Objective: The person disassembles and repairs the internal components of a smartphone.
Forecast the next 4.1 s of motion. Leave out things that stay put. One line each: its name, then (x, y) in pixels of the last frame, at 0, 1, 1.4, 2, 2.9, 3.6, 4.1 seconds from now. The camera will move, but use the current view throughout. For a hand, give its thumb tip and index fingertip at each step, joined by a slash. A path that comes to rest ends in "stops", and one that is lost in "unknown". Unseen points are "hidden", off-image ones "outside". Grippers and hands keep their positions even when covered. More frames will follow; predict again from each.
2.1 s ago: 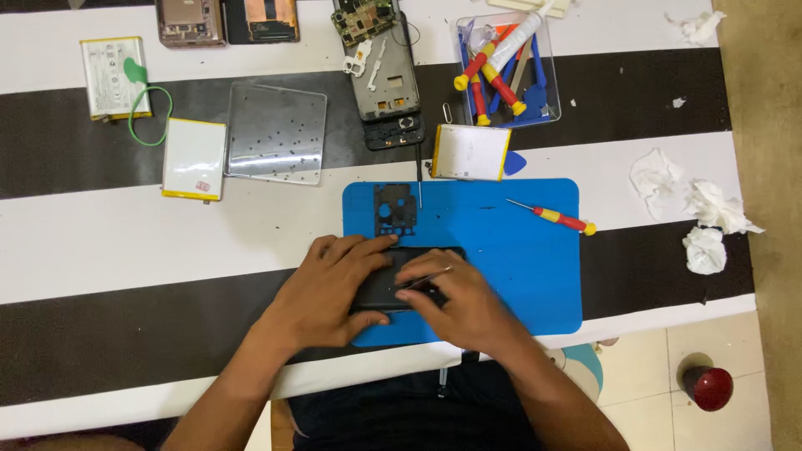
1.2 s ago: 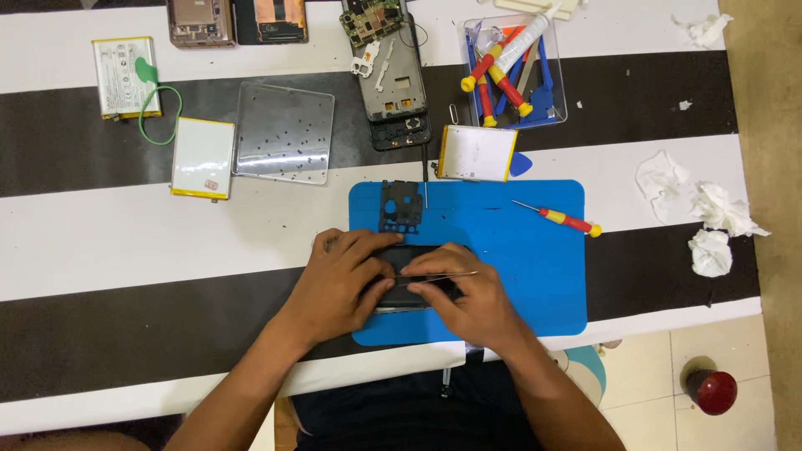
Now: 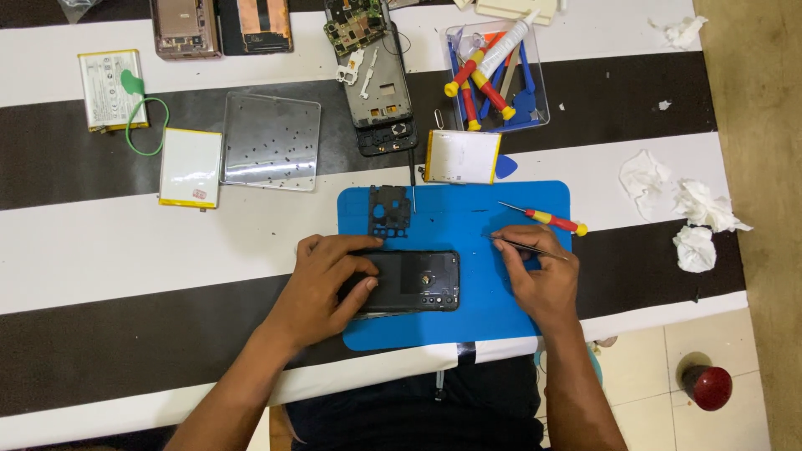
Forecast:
black phone back cover: (397, 281) (384, 281) (384, 284) (394, 281) (388, 282) (377, 282) (384, 282)
metal tweezers: (531, 249) (426, 289) (426, 293) (531, 248) (521, 247) (416, 282) (428, 279)
left hand: (371, 284)/(372, 275) (354, 287)/(375, 279) (375, 286)/(373, 281) (372, 282)/(372, 274) (345, 260)/(348, 252) (353, 279)/(371, 268) (375, 284)/(377, 266)
right hand: (496, 245)/(504, 237) (396, 295)/(403, 279) (395, 298)/(401, 284) (497, 246)/(504, 235) (484, 246)/(490, 238) (389, 289)/(394, 275) (402, 287)/(406, 274)

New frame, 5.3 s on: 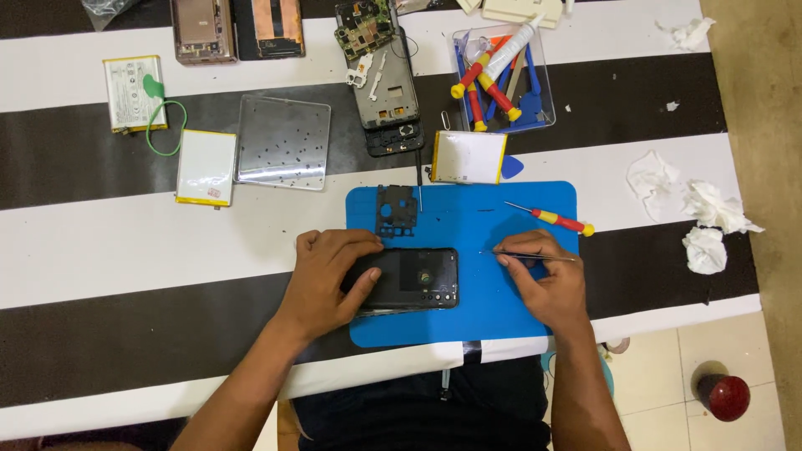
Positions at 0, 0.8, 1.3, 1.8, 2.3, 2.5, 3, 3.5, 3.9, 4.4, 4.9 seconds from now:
metal tweezers: (531, 256) (444, 269) (419, 274) (471, 263) (530, 263) (529, 261) (493, 263) (420, 272) (452, 270) (568, 290) (565, 288)
left hand: (377, 274)/(377, 250) (368, 269)/(378, 253) (366, 275)/(378, 265) stops
right hand: (500, 258)/(504, 250) (419, 275)/(424, 266) (395, 284)/(397, 270) (436, 278)/(439, 263) (498, 263)/(502, 253) (497, 262)/(501, 253) (465, 264)/(471, 255) (397, 281)/(400, 268) (422, 281)/(426, 268) (532, 289)/(539, 281) (528, 285)/(533, 279)

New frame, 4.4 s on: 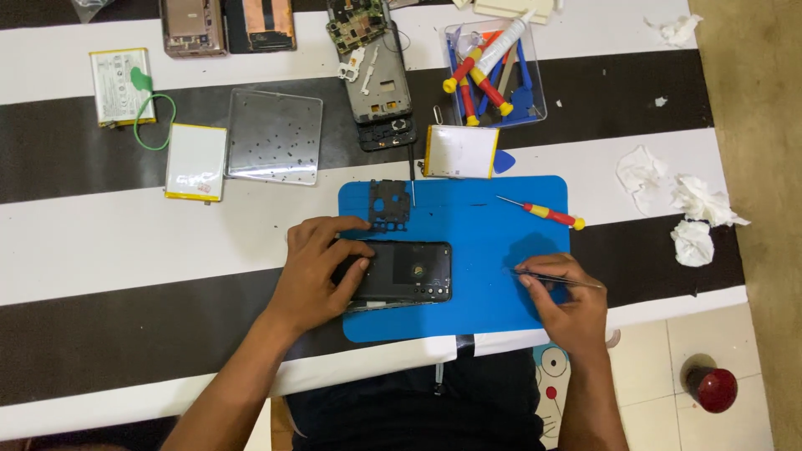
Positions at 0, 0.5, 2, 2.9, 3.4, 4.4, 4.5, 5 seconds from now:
black phone back cover: (390, 271) (389, 270) (386, 271) (385, 272) (374, 275) (387, 272) stops
metal tweezers: (558, 279) (555, 278) (533, 268) (513, 268) (417, 261) (560, 277) (543, 280) (515, 277)
right hand: (522, 280)/(529, 271) (518, 276)/(523, 269) (494, 272)/(500, 260) (478, 267)/(483, 260) (393, 270)/(394, 257) (523, 277)/(531, 268) (507, 280)/(515, 272) (480, 279)/(486, 271)

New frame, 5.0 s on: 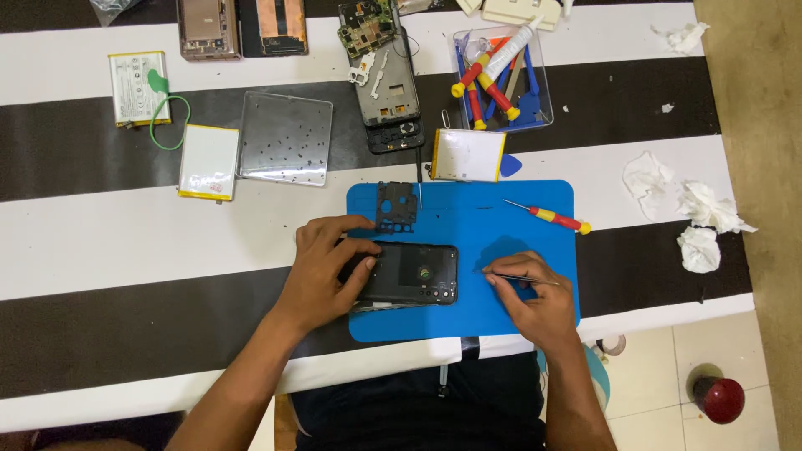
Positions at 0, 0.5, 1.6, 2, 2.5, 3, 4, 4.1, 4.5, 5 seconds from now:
metal tweezers: (523, 278) (452, 263) (562, 297) (559, 297) (552, 291) (430, 278) (548, 297) (548, 296) (547, 295) (490, 273)
right hand: (488, 280)/(494, 272) (428, 268)/(431, 258) (527, 292)/(535, 284) (525, 290)/(533, 284) (519, 285)/(527, 278) (404, 284)/(408, 272) (516, 302)/(521, 292) (513, 301)/(518, 291) (512, 299)/(517, 291) (459, 279)/(465, 268)

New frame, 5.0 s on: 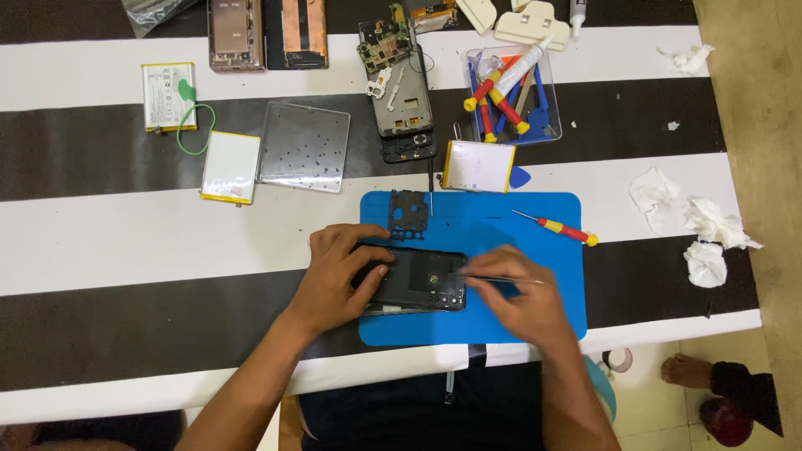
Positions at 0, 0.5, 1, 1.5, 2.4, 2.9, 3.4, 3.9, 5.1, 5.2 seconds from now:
black phone back cover: (405, 277) (400, 279) (403, 278) (405, 277) (403, 277) (404, 277) (405, 277) (412, 284) (419, 282) (425, 278)
metal tweezers: (500, 278) (430, 274) (508, 262) (548, 254) (421, 285) (487, 261) (555, 278) (539, 274) (549, 271) (555, 270)
left hand: (384, 273)/(388, 261) (385, 277)/(387, 269) (380, 271)/(384, 264) (379, 273)/(384, 264) (377, 278)/(375, 274) (373, 271)/(373, 262) (376, 320)/(364, 240) (384, 328)/(377, 250) (384, 321)/(388, 247) (390, 321)/(392, 245)
right hand: (470, 283)/(475, 272) (405, 281)/(409, 271) (472, 268)/(479, 257) (513, 254)/(522, 243) (392, 291)/(400, 278) (451, 267)/(458, 257) (521, 282)/(527, 271) (507, 278)/(513, 266) (513, 276)/(521, 260) (520, 273)/(529, 257)

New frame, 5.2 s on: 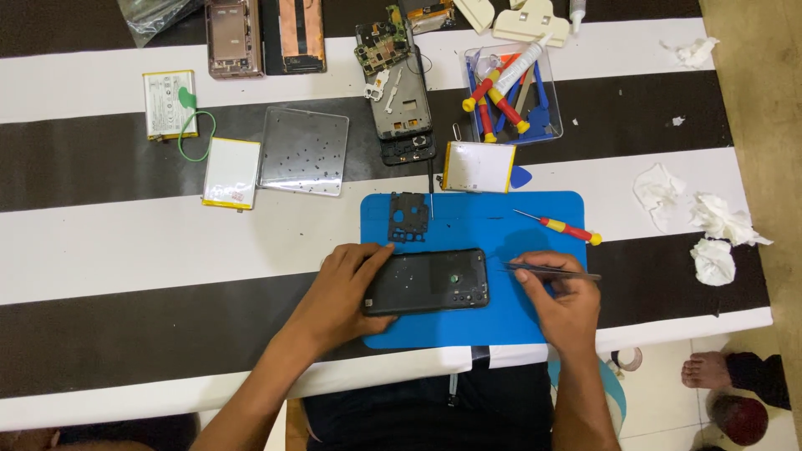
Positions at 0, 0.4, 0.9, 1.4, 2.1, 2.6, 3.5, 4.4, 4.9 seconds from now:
black phone back cover: (424, 281) (441, 278) (440, 280) (420, 267) (325, 262) (333, 254) (340, 257) (360, 253) (356, 247)
phone body with exposed circuitry: hidden hidden hidden (442, 285) (442, 285) (441, 282) (466, 277) (458, 285) (466, 277)
metal tweezers: (554, 272) (565, 263) (558, 260) (571, 252) hidden hidden hidden hidden (537, 269)
black plastic motherboard shield: (409, 217) (409, 217) (409, 217) (409, 217) (409, 217) (409, 217) (409, 217) (420, 230) (418, 226)
left hand: (389, 324)/(390, 248) (412, 323)/(412, 247) (412, 322)/(411, 247) (394, 315)/(384, 239) (310, 309)/(275, 244) (322, 311)/(278, 241) (347, 307)/(285, 258) (385, 319)/(314, 269) (435, 344)/(410, 275)
right hand: (519, 275)/(527, 259) (530, 262)/(542, 248) (530, 261)/(536, 247) (541, 249)/(550, 239) (507, 280)/(508, 237) (496, 315)/(482, 236) (513, 288)/(519, 227) (427, 260)/(404, 213) (525, 274)/(534, 257)

